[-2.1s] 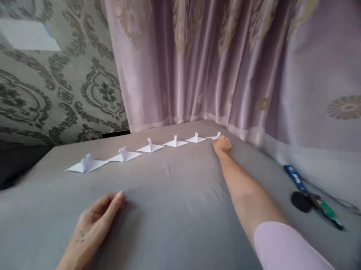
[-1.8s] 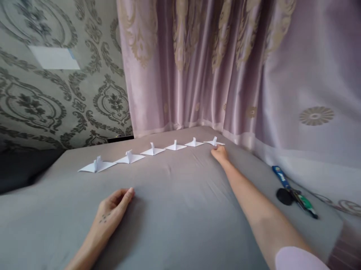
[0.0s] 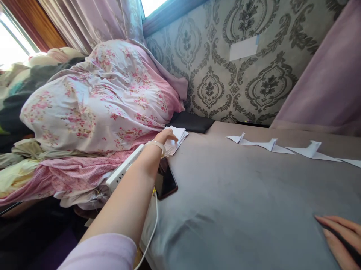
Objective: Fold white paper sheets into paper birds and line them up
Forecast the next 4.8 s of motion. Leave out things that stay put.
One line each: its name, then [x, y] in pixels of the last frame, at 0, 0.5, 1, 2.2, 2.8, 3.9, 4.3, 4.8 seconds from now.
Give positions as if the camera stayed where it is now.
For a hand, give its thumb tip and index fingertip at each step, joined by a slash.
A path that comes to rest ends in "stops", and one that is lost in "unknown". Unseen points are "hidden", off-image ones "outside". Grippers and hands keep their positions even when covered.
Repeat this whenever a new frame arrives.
white square paper sheet: [176, 134] [178, 134] [172, 134] outside [333, 234] [315, 215] [313, 215] [312, 214]
left hand: [176, 142]/[172, 137] [175, 138]/[172, 136] [172, 131]/[170, 129] [340, 217]/[328, 215] [298, 207]/[303, 213] [286, 204]/[272, 204] [282, 199]/[270, 205] [280, 199]/[267, 205]

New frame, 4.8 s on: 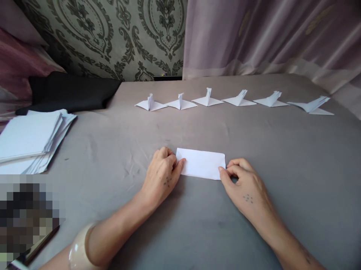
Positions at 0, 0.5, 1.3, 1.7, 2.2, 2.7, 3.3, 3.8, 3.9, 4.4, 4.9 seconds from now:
white square paper sheet: [201, 164] [202, 163] [201, 163] [201, 164] [201, 163] [201, 166] [200, 170] [199, 171] [198, 172] [200, 165] [201, 166]
left hand: [182, 161]/[174, 172] [183, 162]/[177, 170] [181, 160]/[175, 171] [180, 159]/[175, 171] [180, 159]/[175, 170] [185, 162]/[186, 163] [174, 169]/[183, 160] [172, 170]/[183, 170] [172, 171]/[183, 173] [188, 173]/[182, 156] [184, 173]/[180, 156]
right hand: [221, 168]/[228, 183] [220, 168]/[230, 182] [220, 168]/[229, 181] [221, 168]/[230, 181] [221, 167]/[231, 180] [222, 180]/[209, 179] [174, 200]/[181, 170] [198, 205]/[204, 178] [211, 206]/[214, 183] [221, 161]/[221, 162] [241, 161]/[235, 152]

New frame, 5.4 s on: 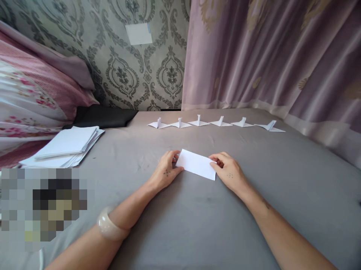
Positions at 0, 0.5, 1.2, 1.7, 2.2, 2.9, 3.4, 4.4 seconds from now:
white square paper sheet: [196, 164] [188, 155] [185, 158] [191, 172] [191, 162] stops
left hand: [182, 168]/[180, 154] [190, 161]/[191, 163] [179, 165]/[174, 157] [166, 163]/[176, 154] [180, 163]/[175, 173] [176, 163]/[170, 169] [176, 163]/[171, 171] [173, 161]/[170, 171]
right hand: [212, 163]/[209, 161] [190, 190]/[179, 188] [220, 164]/[204, 150] [216, 176]/[200, 173] [204, 162]/[205, 169] [204, 161]/[211, 169] stops

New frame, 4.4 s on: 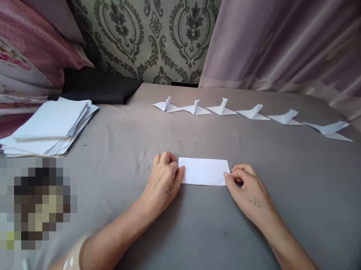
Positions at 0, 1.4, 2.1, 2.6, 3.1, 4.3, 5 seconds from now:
white square paper sheet: [204, 171] [207, 177] [206, 176] [206, 177] [205, 174] [226, 189] [183, 158]
left hand: [183, 167]/[177, 180] [184, 181]/[189, 172] [182, 189]/[200, 186] [170, 204]/[176, 212] [174, 172]/[178, 166] [190, 201]/[216, 204] [180, 188]/[186, 184]
right hand: [227, 174]/[232, 185] [193, 204]/[189, 179] [209, 204]/[211, 182] [225, 203]/[228, 202] [238, 184]/[234, 173] [264, 196]/[274, 205] [228, 194]/[213, 182]

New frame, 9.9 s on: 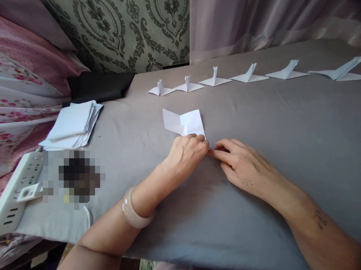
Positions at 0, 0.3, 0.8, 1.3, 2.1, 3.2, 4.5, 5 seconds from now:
white square paper sheet: [185, 126] [185, 126] [185, 126] [184, 126] [185, 126] [185, 132] [189, 132] [184, 133]
left hand: [196, 148]/[199, 154] [196, 148]/[199, 153] [196, 148]/[198, 154] [194, 148]/[196, 155] [196, 149]/[197, 152] [180, 146]/[180, 139] [184, 136]/[184, 132] [181, 147]/[181, 145]
right hand: [226, 159]/[209, 157] [227, 159]/[211, 156] [225, 160]/[209, 157] [225, 160]/[211, 157] [217, 152]/[209, 150] [211, 159]/[196, 153] [207, 156]/[190, 143] [206, 154]/[194, 145]

